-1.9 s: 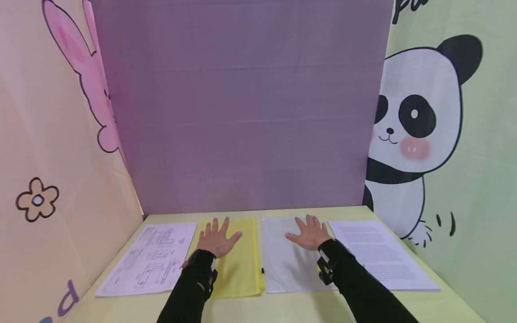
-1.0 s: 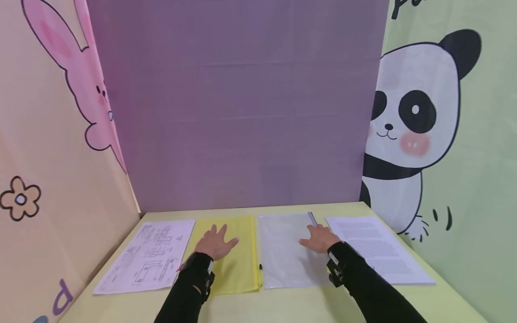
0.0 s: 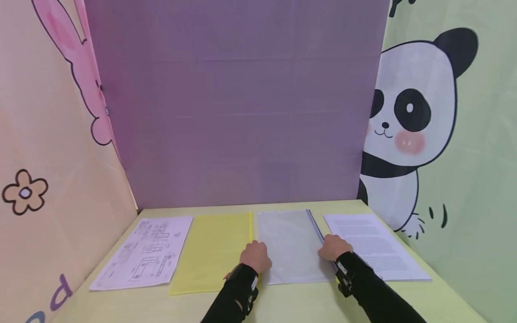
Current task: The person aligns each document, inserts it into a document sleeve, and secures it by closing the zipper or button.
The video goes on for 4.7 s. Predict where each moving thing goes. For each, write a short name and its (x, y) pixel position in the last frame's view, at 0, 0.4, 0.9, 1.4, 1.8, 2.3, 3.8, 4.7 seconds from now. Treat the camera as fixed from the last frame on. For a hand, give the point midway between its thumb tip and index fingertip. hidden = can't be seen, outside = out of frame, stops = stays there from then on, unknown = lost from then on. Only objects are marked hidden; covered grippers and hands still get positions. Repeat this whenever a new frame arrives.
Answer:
clear document sleeve with blue zipper: (290, 244) (290, 244) (289, 245) (293, 244) (275, 246) (259, 247) (254, 246) (257, 243)
left hand: (266, 258) (269, 257) (265, 254) (264, 244) (244, 241) (232, 252) (261, 267) (264, 274)
right hand: (327, 250) (327, 251) (327, 252) (324, 252) (307, 252) (291, 254) (274, 294) (269, 295)

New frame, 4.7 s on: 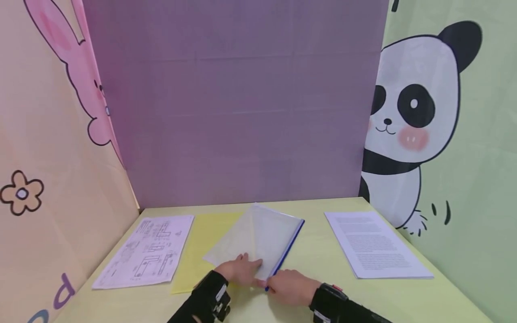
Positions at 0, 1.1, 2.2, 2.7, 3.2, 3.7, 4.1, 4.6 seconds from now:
right hand: (270, 293) (277, 284) (280, 282) (281, 280) (285, 276) (286, 274) stops

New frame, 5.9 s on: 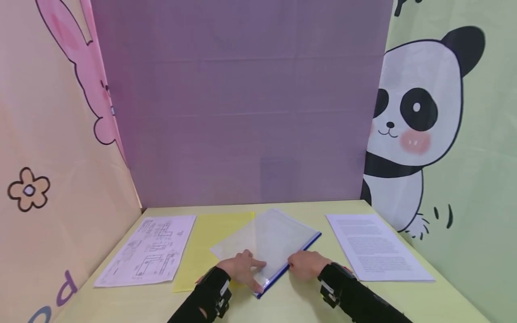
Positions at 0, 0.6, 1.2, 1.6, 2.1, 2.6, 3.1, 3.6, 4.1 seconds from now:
right hand: (293, 269) (296, 269) (299, 267) (299, 267) (302, 264) (303, 263) (306, 261) stops

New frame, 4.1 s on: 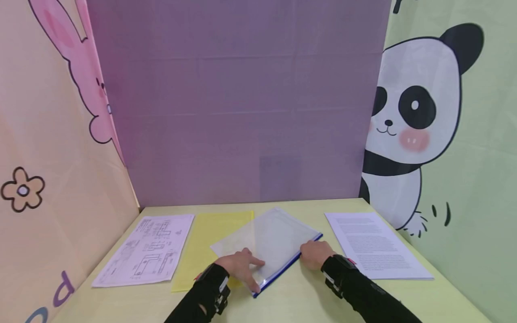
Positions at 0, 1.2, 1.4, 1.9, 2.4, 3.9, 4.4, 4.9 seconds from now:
right hand: (307, 257) (310, 256) (310, 256) (314, 255) (315, 255) (321, 254) stops

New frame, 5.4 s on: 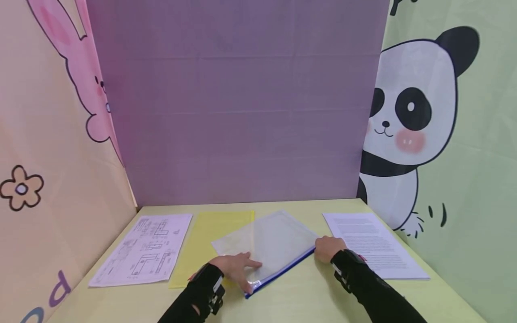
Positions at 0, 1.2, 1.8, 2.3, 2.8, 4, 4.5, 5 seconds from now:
right hand: (322, 251) (327, 248) (331, 247) (330, 247) (325, 243) (275, 272) (283, 269) (293, 271)

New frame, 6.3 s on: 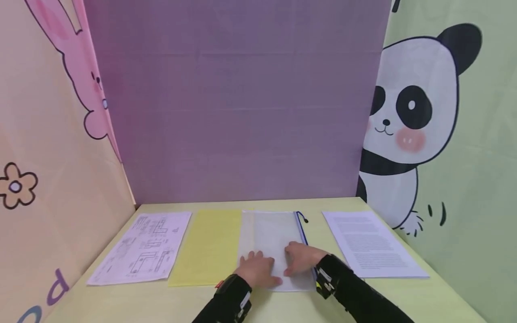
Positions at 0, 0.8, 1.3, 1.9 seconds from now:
right hand: (287, 262) (339, 241) (396, 255) (394, 261)

